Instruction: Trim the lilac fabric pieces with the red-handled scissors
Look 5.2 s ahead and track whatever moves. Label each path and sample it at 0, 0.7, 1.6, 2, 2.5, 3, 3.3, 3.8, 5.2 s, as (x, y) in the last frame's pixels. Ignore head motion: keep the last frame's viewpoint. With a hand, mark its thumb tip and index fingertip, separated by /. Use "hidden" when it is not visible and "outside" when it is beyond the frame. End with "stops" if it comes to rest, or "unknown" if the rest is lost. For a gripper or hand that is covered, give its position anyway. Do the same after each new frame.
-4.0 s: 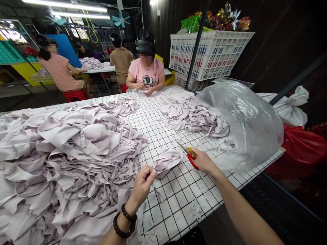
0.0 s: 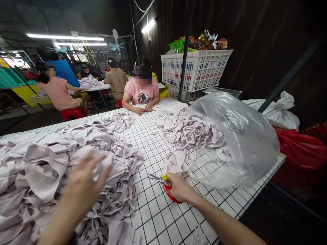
red and yellow handled scissors: (165, 182) (174, 150) (207, 236) (179, 197) (186, 198) (183, 206) (182, 206) (185, 208) (193, 194)
lilac fabric piece: (177, 163) (177, 171) (171, 181) (168, 185) (168, 185) (170, 187) (169, 187) (169, 187) (159, 184)
left hand: (108, 169)/(105, 159) (167, 172)/(167, 171) (179, 194)/(184, 196) (171, 202)/(175, 207) (166, 198)/(170, 202) (169, 201)/(173, 205) (169, 202)/(173, 207) (169, 203)/(173, 209) (174, 194)/(182, 200)
right hand: (168, 185)/(167, 182) (171, 147)/(173, 148) (195, 234)/(201, 232) (174, 201)/(176, 194) (181, 205)/(186, 201) (178, 216)/(187, 208) (178, 214)/(187, 209) (182, 211)/(192, 211) (181, 197)/(187, 197)

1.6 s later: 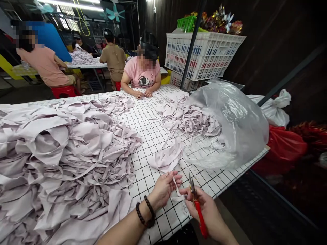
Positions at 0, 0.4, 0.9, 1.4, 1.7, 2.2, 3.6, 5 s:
red and yellow handled scissors: (196, 201) (175, 172) (181, 174) (177, 180) (176, 180) (178, 181) (188, 170) (169, 162)
lilac fabric piece: (168, 160) (165, 162) (165, 162) (167, 164) (166, 164) (166, 164) (157, 161) (149, 172)
left hand: (174, 171)/(178, 173) (167, 176)/(170, 180) (163, 173)/(166, 176) (165, 174)/(168, 178) (165, 175)/(168, 180) (165, 176)/(168, 181) (170, 170)/(176, 175) (159, 180)/(165, 182)
right hand: (186, 200)/(190, 198) (169, 175)/(171, 170) (175, 178)/(180, 176) (171, 187)/(180, 182) (172, 186)/(180, 182) (175, 184)/(184, 184) (177, 171)/(182, 172) (160, 166)/(165, 163)

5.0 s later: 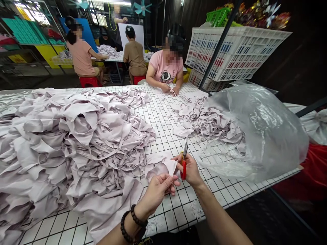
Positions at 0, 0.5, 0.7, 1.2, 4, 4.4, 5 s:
red and yellow handled scissors: (184, 161) (188, 167) (187, 178) (186, 179) (195, 155) (199, 157) (192, 160)
lilac fabric piece: (162, 167) (163, 163) (163, 163) (162, 164) (163, 172) (160, 166) (165, 160)
left hand: (174, 176)/(178, 179) (170, 171)/(174, 173) (172, 173)/(175, 176) (174, 176)/(176, 179) unknown
right hand: (174, 162)/(180, 161) (180, 172)/(184, 169) (182, 188)/(191, 180) (180, 188)/(189, 181) (187, 162)/(191, 158) (189, 161)/(193, 159) (185, 165)/(187, 162)

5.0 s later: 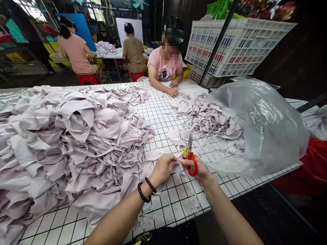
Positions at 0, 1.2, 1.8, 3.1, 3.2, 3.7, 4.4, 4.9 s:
red and yellow handled scissors: (190, 156) (188, 165) (186, 174) (193, 165) (192, 164) (186, 161) (242, 150) (274, 121)
lilac fabric piece: (162, 157) (161, 159) (161, 160) (163, 157) (163, 157) (164, 155) (161, 154) (181, 165)
left hand: (179, 163)/(177, 164) (181, 164)/(178, 168) (182, 162)/(179, 168) (181, 169)/(180, 174) (180, 170)/(180, 175) (178, 168)/(179, 173) (144, 152)/(148, 146) (189, 160)/(189, 151)
right hand: (182, 161)/(185, 158) (182, 168)/(183, 165) (187, 170)/(182, 164) (184, 171)/(186, 170) (183, 171)/(186, 170) (182, 168)/(186, 172) (226, 148)/(226, 148) (242, 125)/(240, 125)

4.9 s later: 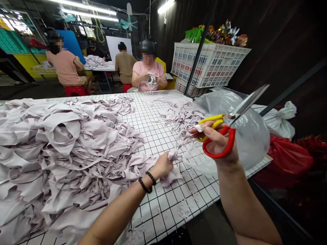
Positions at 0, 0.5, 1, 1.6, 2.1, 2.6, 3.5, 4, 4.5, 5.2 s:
red and yellow handled scissors: (226, 124) (210, 182) (200, 208) (169, 153) (178, 174) (173, 176) (170, 148) (195, 126) (189, 133) (171, 166)
lilac fabric piece: (166, 169) (159, 154) (156, 161) (154, 159) (157, 167) (155, 165) (159, 169) (171, 160) (181, 175) (161, 176)
left hand: (175, 164)/(176, 156) (166, 155)/(166, 156) (173, 175)/(176, 174) (154, 163)/(159, 167) (159, 166)/(163, 171) (161, 171)/(164, 179) (161, 180)/(165, 188) (172, 202)/(179, 205) (177, 180)/(176, 179) (162, 186)/(163, 192)
right hand: (207, 128)/(205, 128) (199, 188)/(202, 192) (191, 217)/(191, 212) (164, 157)/(166, 155) (172, 180)/(180, 176) (169, 182)/(177, 179) (164, 152)/(170, 152) (183, 127)/(187, 128) (181, 137)/(185, 135) (162, 176)/(163, 169)

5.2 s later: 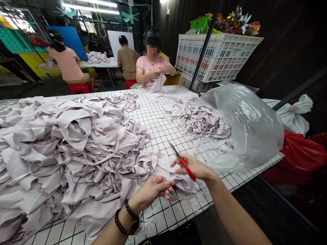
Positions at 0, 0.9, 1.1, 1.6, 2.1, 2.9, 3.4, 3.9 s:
red and yellow handled scissors: (181, 161) (192, 178) (189, 178) (188, 180) (196, 179) (201, 171) (192, 125) (177, 167)
lilac fabric piece: (171, 171) (169, 167) (167, 166) (167, 166) (171, 169) hidden hidden hidden
left hand: (173, 181)/(174, 187) (176, 171)/(179, 176) (176, 172)/(178, 179) (175, 173)/(178, 179) (172, 170)/(173, 175) unknown
right hand: (173, 171)/(173, 164) (188, 186)/(197, 182) (183, 187)/(194, 182) (182, 186)/(194, 184) (190, 182)/(200, 183) (192, 171)/(198, 174) (188, 125)/(191, 123) (176, 169)/(177, 168)

